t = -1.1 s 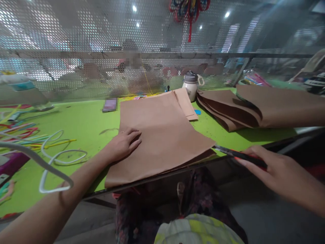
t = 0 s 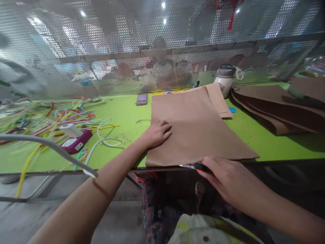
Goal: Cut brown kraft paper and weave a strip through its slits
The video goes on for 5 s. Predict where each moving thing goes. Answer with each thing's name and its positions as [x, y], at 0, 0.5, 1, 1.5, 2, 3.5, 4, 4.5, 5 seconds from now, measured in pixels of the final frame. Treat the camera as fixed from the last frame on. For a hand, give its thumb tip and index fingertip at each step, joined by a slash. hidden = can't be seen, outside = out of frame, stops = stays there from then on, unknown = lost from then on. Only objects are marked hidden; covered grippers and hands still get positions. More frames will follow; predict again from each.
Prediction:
black and red utility knife: [198, 167] [190, 168] [189, 169] [180, 168] [177, 175] [178, 172] [207, 176] [210, 181] [191, 188]
right hand: [202, 172]/[207, 176] [195, 172]/[200, 176] [194, 175]/[199, 178] [188, 174]/[192, 178] [190, 181]/[193, 184] [185, 178]/[190, 181] [218, 187]/[219, 188] [219, 191]/[220, 193] [205, 194]/[205, 197]

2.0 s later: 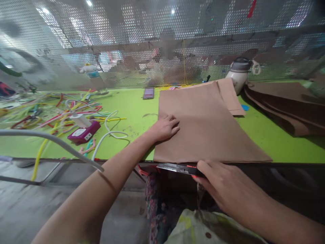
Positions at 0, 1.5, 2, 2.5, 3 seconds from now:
black and red utility knife: [185, 169] [186, 167] [217, 173] [219, 178] [200, 183]
right hand: [199, 177]/[202, 180] [194, 173]/[199, 177] [229, 184]/[229, 185] [230, 189]/[230, 190] [215, 190]/[215, 193]

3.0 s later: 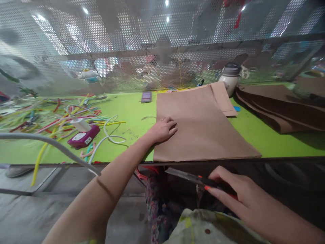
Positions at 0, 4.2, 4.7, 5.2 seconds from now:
black and red utility knife: [198, 180] [185, 152] [173, 158] [173, 162]
folded brown kraft paper sheet: [196, 126] [198, 118] [197, 121] [197, 123]
left hand: [177, 129]/[178, 125] [183, 132]/[185, 124] [172, 124]/[170, 124] [173, 124]/[175, 114]
right hand: [212, 184]/[211, 188] [192, 151]/[191, 148] [181, 160]/[180, 160] [182, 166]/[183, 167]

